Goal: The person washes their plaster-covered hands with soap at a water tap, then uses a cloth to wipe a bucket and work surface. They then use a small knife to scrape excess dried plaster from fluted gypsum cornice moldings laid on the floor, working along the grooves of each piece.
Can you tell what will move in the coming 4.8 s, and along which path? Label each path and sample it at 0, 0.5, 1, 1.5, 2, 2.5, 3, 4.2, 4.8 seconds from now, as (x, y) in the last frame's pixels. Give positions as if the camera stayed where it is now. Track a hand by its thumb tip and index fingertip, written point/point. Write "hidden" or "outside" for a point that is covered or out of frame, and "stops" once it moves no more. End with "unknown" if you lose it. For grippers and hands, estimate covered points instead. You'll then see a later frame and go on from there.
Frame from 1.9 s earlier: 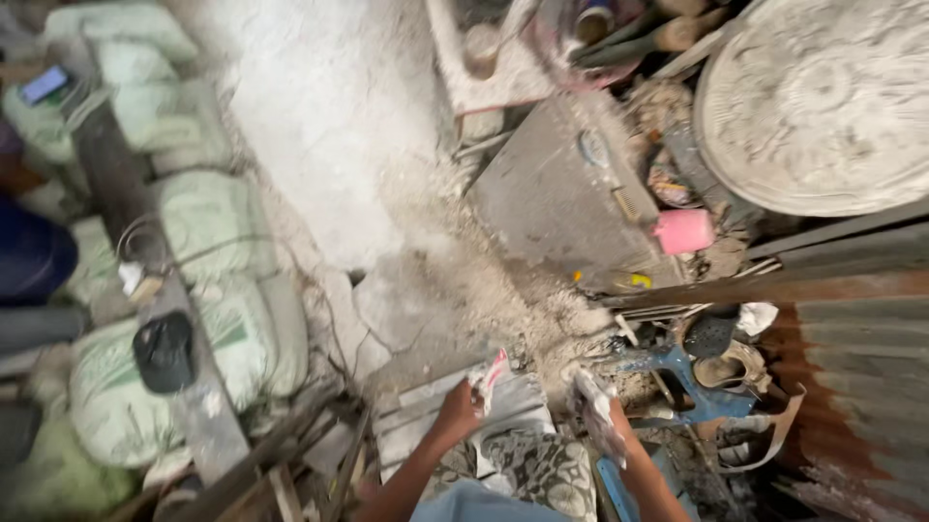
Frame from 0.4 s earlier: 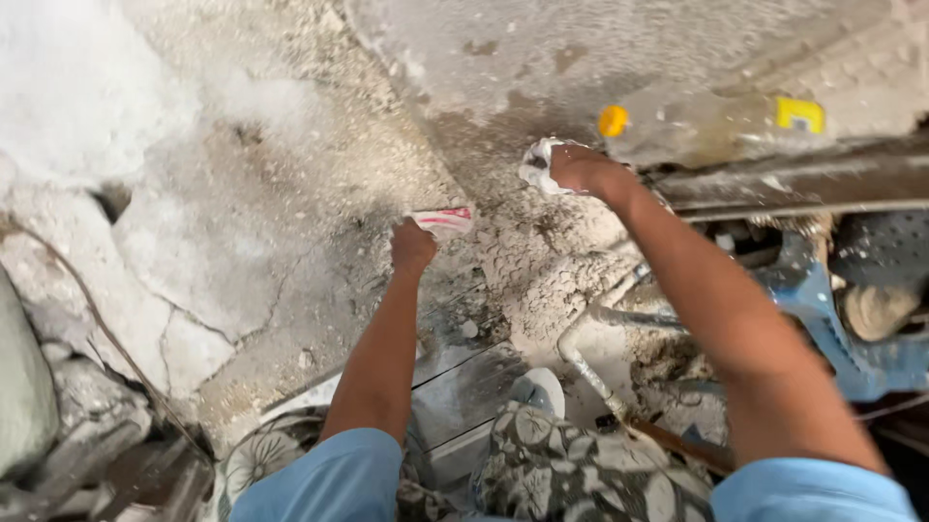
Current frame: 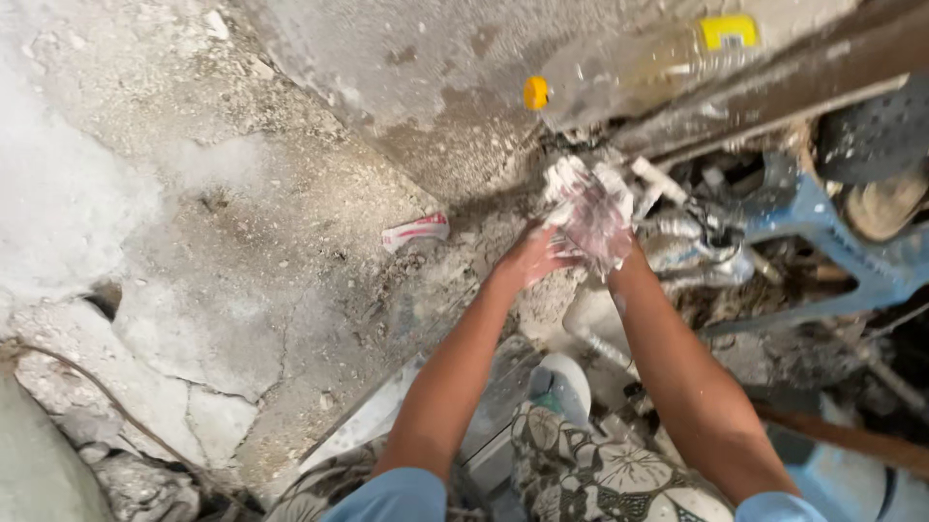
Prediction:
left hand: (559, 203)/(577, 205) (587, 188)/(592, 180) (596, 203)/(601, 207) (596, 208)/(597, 200) (605, 195)/(602, 205) (618, 205)/(612, 184) (620, 220)/(600, 204) (639, 245)/(637, 234) (633, 191)/(632, 201)
right hand: (564, 158)/(539, 152) (581, 192)/(567, 187) (566, 188)/(553, 186) (565, 183)/(550, 181) (591, 196)/(564, 209) (599, 177)/(594, 182) (572, 150)/(547, 171) (551, 151)/(525, 177) (595, 188)/(571, 184)

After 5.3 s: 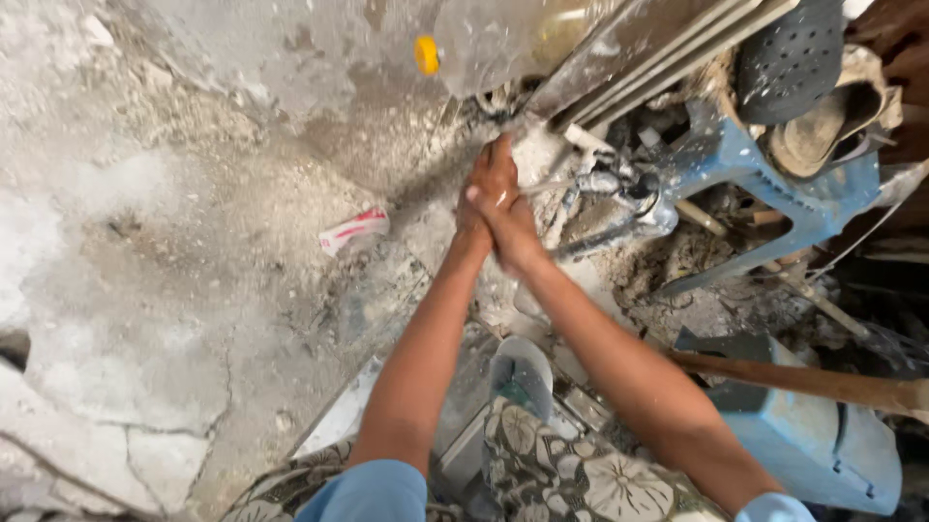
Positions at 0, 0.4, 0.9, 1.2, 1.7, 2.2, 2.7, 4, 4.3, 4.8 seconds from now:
red plastic scraper: (353, 229) (353, 229) (353, 229) (353, 229) (364, 223) (368, 230) (474, 195) (509, 197) (514, 189) (507, 196)
left hand: (517, 165)/(511, 129) (505, 194)/(515, 146) (516, 207)/(521, 160) (515, 190)/(522, 146) (350, 234)/(340, 190) (362, 229)/(360, 215) (496, 194)/(486, 194) (457, 156)/(487, 166) (475, 157)/(494, 162) (485, 160)/(495, 163)
right hand: (471, 178)/(495, 150) (469, 159)/(470, 158) (477, 171)/(474, 162) (512, 132)/(486, 154) (491, 182)/(518, 181) (481, 188)/(479, 179) (482, 203)/(429, 236) (493, 173)/(478, 184) (492, 171)/(479, 193) (489, 182)/(474, 199)

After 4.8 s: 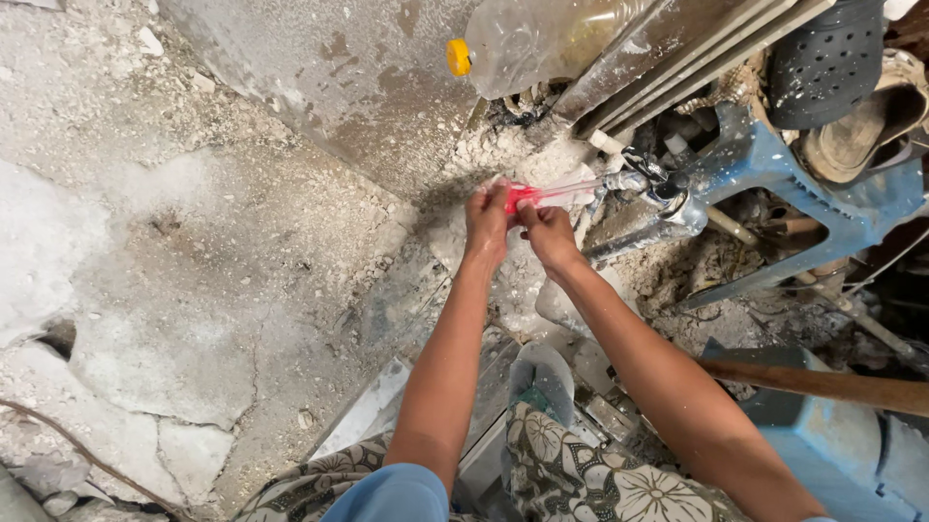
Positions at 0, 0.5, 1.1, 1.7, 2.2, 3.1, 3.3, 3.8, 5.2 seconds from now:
red plastic scraper: (531, 199) (519, 209) (522, 219) (516, 214) (509, 216) (525, 204) (527, 219) (520, 223) (543, 184)
left hand: (509, 165)/(519, 168) (517, 186)/(528, 183) (518, 165)/(541, 177) (506, 167)/(523, 167) (491, 158)/(514, 168) (489, 160)/(524, 154) (532, 173)/(533, 165) (516, 167)/(513, 155) (552, 178)/(537, 119)
right hand: (513, 187)/(498, 203) (507, 212)/(512, 210) (522, 213)/(517, 196) (519, 223)/(527, 198) (508, 225)/(521, 190) (516, 217)/(531, 200) (525, 218)/(521, 205) (515, 227)/(512, 219) (561, 206)/(529, 198)

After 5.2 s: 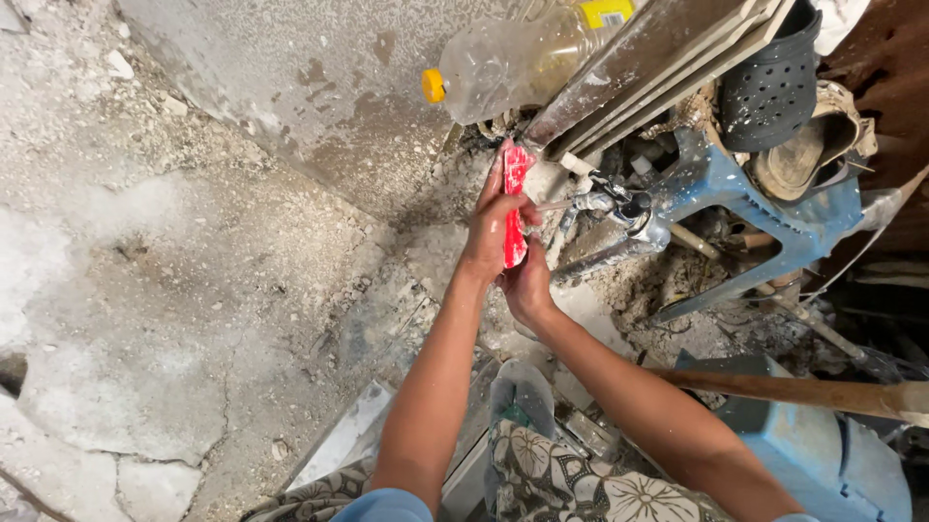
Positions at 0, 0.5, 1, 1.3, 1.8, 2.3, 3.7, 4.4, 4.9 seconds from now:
red plastic scraper: (514, 203) (488, 197) (513, 197) (530, 181) (536, 178) (541, 176) (546, 190) (149, 518) hidden
left hand: (523, 198)/(507, 142) (475, 184)/(438, 150) (486, 206)/(483, 176) (520, 191)/(518, 176) (539, 151)/(542, 90) (550, 219)/(534, 181) (622, 220)/(624, 214) outside unknown
right hand: (533, 224)/(502, 216) (523, 206)/(527, 197) (534, 154)/(523, 178) (569, 170)/(544, 154) (546, 175)/(524, 170) (556, 197)/(510, 190) (544, 202)/(527, 206) (105, 430)/(79, 520) unknown

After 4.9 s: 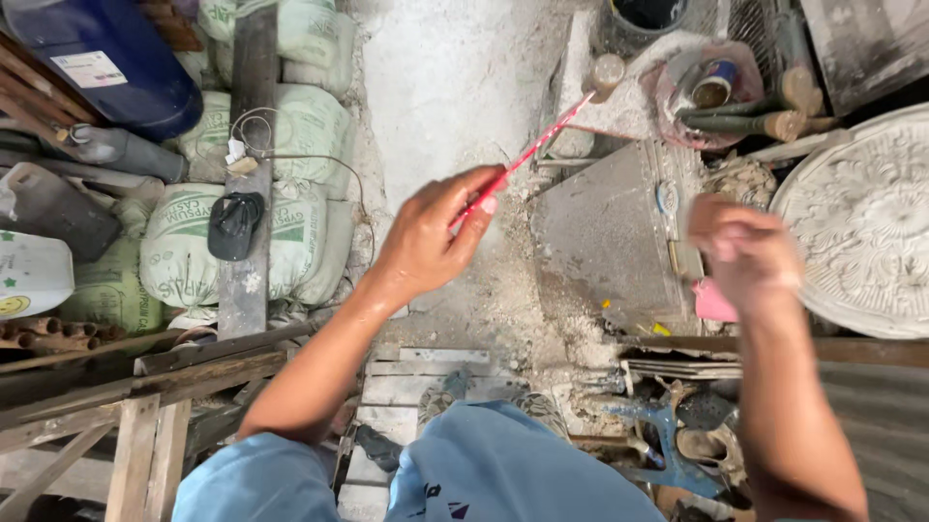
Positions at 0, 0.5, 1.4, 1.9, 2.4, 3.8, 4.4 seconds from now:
red plastic scraper: (520, 161) (420, 328) (458, 76) outside outside outside outside
left hand: (493, 203)/(496, 168) (415, 331)/(412, 336) (457, 43)/(456, 51) outside outside outside outside
right hand: (729, 243)/(729, 264) (556, 334)/(563, 337) (518, 75)/(512, 85) outside outside outside outside

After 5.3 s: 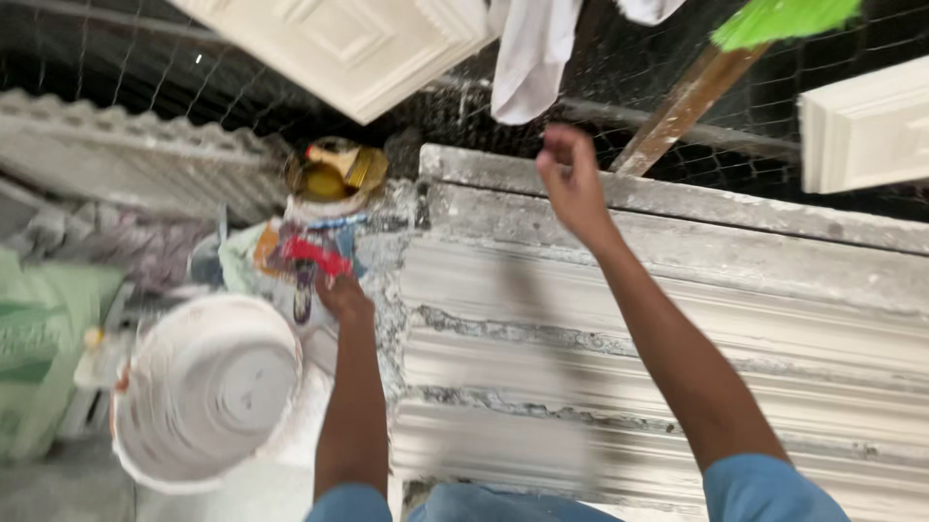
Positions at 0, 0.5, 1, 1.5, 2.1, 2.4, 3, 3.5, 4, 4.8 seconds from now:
pale gray cloth: (534, 55) (556, 13) (654, 298) outside outside outside outside outside outside outside
left hand: (316, 242)/(330, 229) (424, 213)/(435, 210) (603, 268)/(612, 242) outside outside outside outside outside outside outside
right hand: (538, 152)/(548, 126) outside outside/(746, 478) outside outside outside outside outside outside outside

